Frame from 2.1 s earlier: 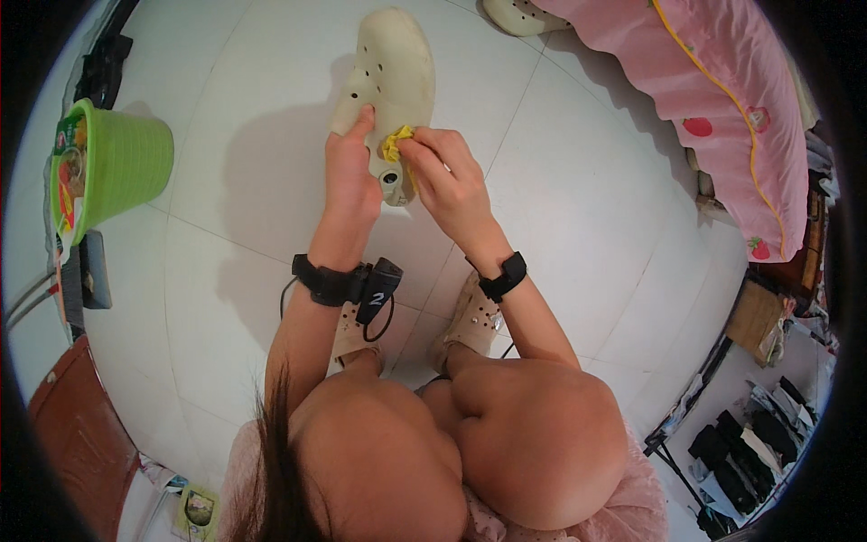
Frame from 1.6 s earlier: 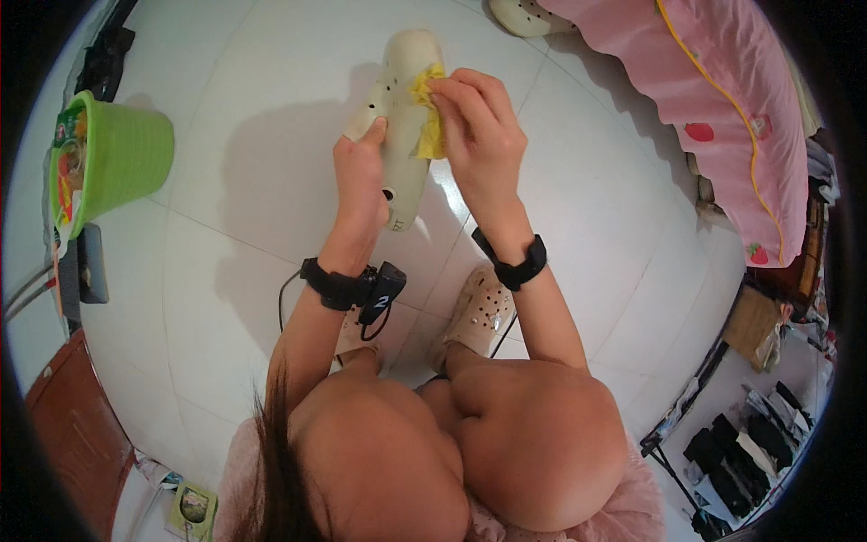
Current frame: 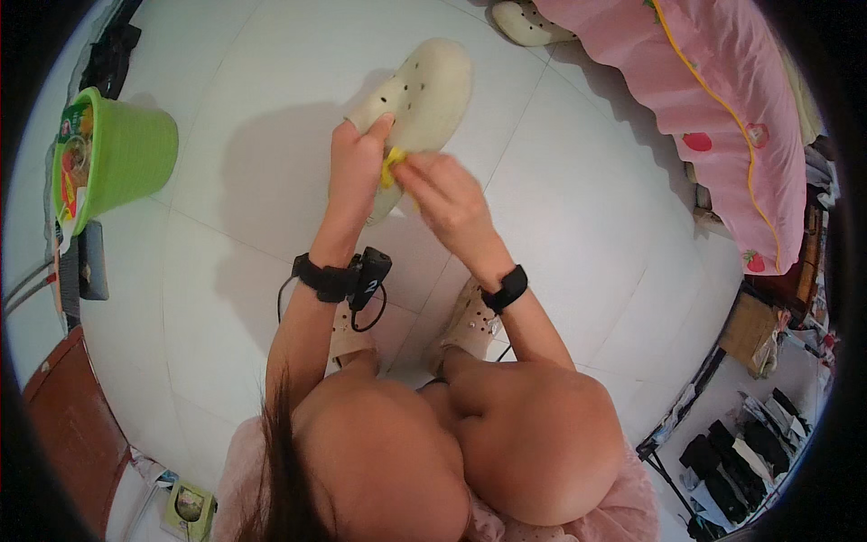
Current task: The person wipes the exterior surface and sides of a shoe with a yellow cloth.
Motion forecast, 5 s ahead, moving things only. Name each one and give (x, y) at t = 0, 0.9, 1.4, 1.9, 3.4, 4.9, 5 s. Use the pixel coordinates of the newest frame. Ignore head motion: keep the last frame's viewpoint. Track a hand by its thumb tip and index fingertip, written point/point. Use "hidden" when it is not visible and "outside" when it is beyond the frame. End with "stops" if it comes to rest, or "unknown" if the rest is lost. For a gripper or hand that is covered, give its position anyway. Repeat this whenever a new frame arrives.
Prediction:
cream clog shoe: (406, 115) (343, 121) (345, 159) stops
yellow cloth: (392, 165) (467, 141) (459, 152) (410, 174) (404, 175) (399, 180) (395, 167)
left hand: (387, 112)/(396, 112) (344, 142)/(347, 128) (370, 142)/(346, 144) (367, 139)/(357, 147) (365, 147)/(352, 155) (362, 143)/(351, 149) (368, 141)/(357, 147)
right hand: (419, 184)/(403, 162) (471, 121)/(456, 105) (465, 137)/(456, 135) (409, 159)/(411, 154) (406, 161)/(410, 161) (399, 169)/(407, 166) (397, 153)/(403, 150)

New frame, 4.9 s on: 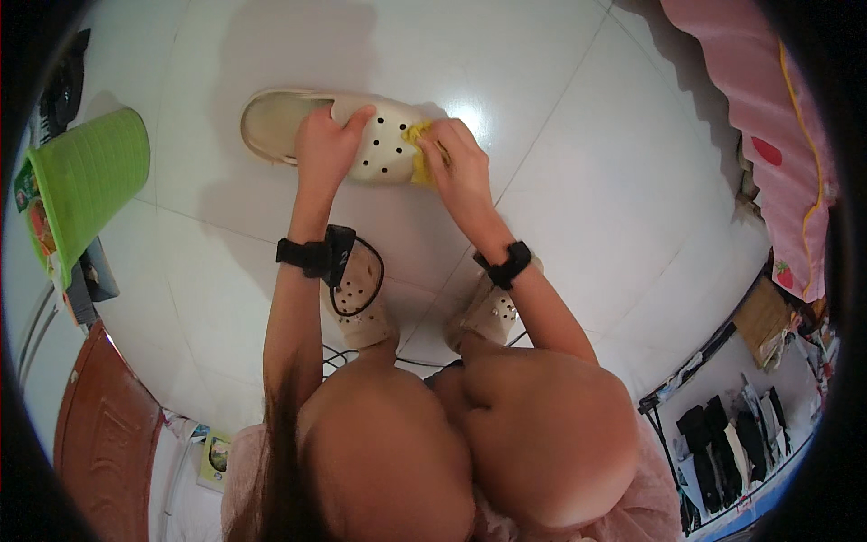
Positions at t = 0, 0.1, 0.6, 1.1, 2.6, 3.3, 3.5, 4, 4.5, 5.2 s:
yellow cloth: (420, 152) (415, 135) (426, 139) (393, 146) (423, 153) (407, 144) (416, 156) (407, 150) (420, 155) (421, 153)
right hand: (421, 138)/(430, 134) (417, 118)/(425, 113) (427, 117)/(435, 117) (403, 158)/(403, 153) (427, 131)/(434, 131) (409, 131)/(418, 125) (417, 145)/(425, 141) (406, 137)/(414, 133) (424, 139)/(434, 136) (429, 139)/(434, 136)

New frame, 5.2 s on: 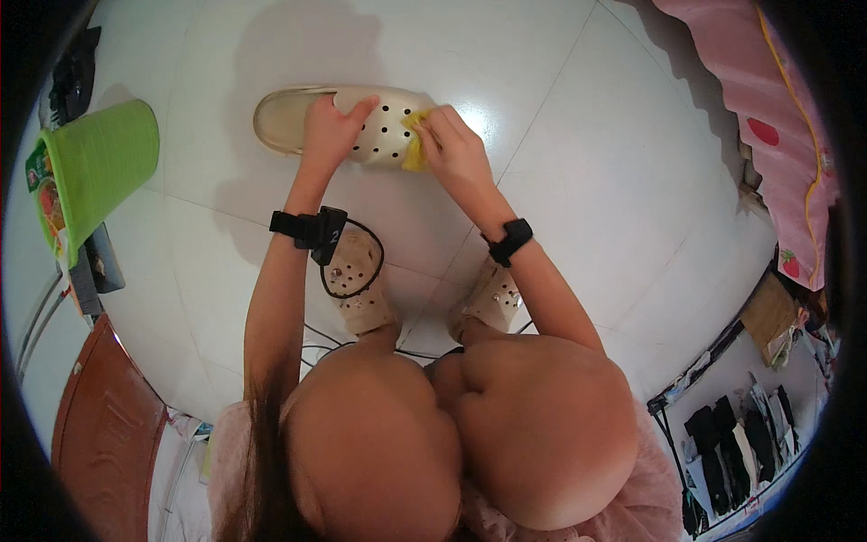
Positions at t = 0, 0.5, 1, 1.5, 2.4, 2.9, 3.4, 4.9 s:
yellow cloth: (413, 140) (418, 149) (456, 137) (398, 122) (418, 117) (420, 107) (417, 131) (417, 129)
left hand: (377, 93)/(364, 103) (373, 95)/(361, 103) (362, 100)/(364, 107) (371, 128)/(368, 120) (373, 126)/(365, 117) (372, 130)/(364, 124) stops
right hand: (421, 125)/(426, 122) (418, 139)/(428, 134) (474, 112)/(479, 113) (403, 113)/(406, 104) (428, 97)/(433, 94) (427, 84)/(432, 81) (430, 102)/(432, 102) (423, 112)/(426, 108)

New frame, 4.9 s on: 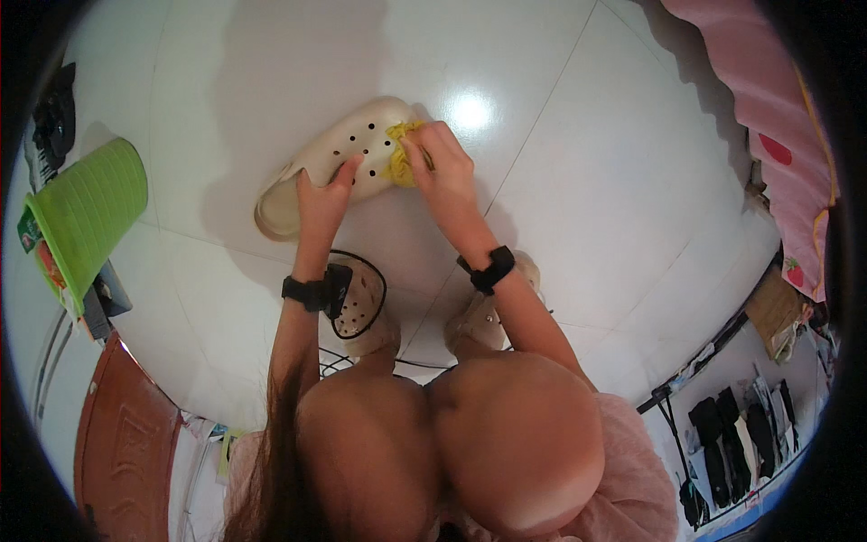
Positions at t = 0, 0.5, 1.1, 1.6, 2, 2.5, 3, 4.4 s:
yellow cloth: (402, 154) (400, 152) (410, 126) (407, 156) (403, 169) (407, 143) (398, 155) (406, 141)
left hand: (357, 154)/(351, 149) (364, 146)/(357, 139) (366, 143)/(358, 136) (363, 143)/(357, 136) (364, 140)/(358, 131) (360, 139)/(356, 132) (362, 134)/(358, 127) (375, 137)/(358, 138)
right hand: (408, 137)/(411, 131) (406, 129)/(412, 126) (421, 98)/(430, 105) (422, 131)/(430, 140) (416, 144)/(423, 151) (423, 118)/(428, 121) (405, 129)/(413, 127) (415, 132)/(406, 118)

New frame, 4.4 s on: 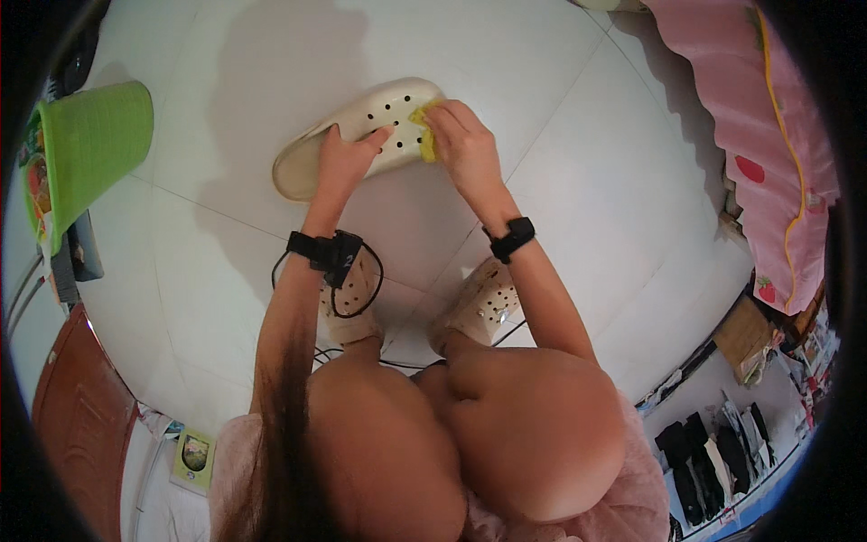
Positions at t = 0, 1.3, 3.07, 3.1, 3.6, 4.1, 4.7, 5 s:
yellow cloth: (425, 130) (485, 120) (414, 170) (408, 162) (406, 155) (391, 178) (385, 151) (361, 162)
left hand: (392, 125)/(372, 126) (391, 117)/(383, 106) (357, 140)/(356, 139) (359, 141)/(358, 140) (362, 141)/(362, 137) (351, 150)/(346, 152) (358, 150)/(341, 153) (356, 134)/(345, 155)
right hand: (435, 124)/(430, 109) (508, 96)/(502, 98) (413, 147)/(417, 138) (410, 142)/(415, 133) (406, 134)/(409, 131) (395, 167)/(398, 160) (391, 145)/(396, 140) (372, 162)/(375, 156)

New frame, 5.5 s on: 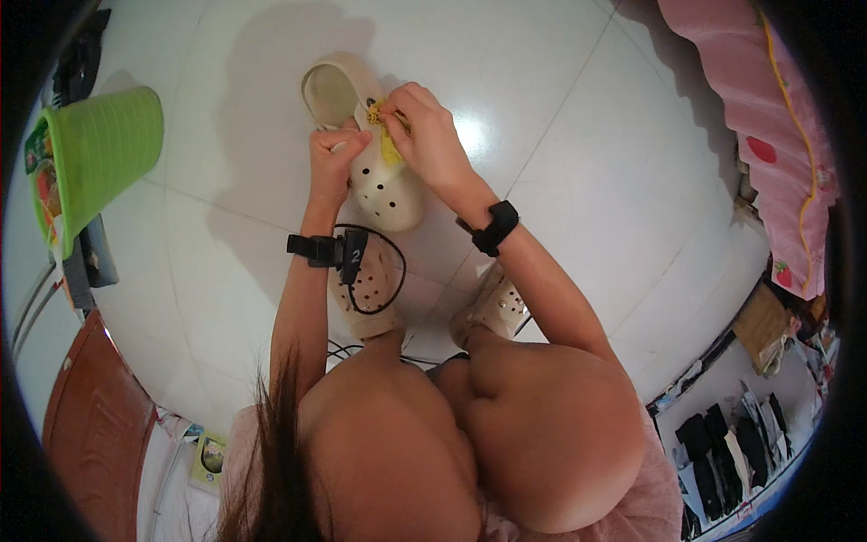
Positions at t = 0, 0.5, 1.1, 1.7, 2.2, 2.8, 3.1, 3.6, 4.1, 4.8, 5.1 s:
cream clog shoe: (367, 144) (366, 149) (366, 148) (379, 119) (409, 68) (433, 119) (461, 135) (472, 137) (469, 139) (469, 136) (463, 130)
yellow cloth: (386, 134) (386, 156) (388, 154) (454, 170) (505, 153) (489, 97) (484, 108) (484, 106) (487, 112) (486, 123) (476, 122)
left hand: (372, 132)/(371, 148) (363, 140)/(354, 160) (365, 138)/(348, 157) (349, 102)/(350, 120) (402, 101)/(397, 85) (462, 183)/(456, 164) (467, 163)/(450, 132) (488, 158)/(422, 96) (479, 164)/(482, 119) (478, 163)/(482, 116) (470, 157)/(472, 108)
right hand: (387, 118)/(394, 113) (389, 141)/(396, 136) (392, 142)/(401, 139) (458, 151)/(464, 148) (531, 135)/(530, 130) (488, 94)/(494, 85) (478, 122)/(486, 112) (487, 114)/(492, 104) (503, 98)/(503, 91) (496, 111)/(495, 101) (491, 108)/(494, 96)

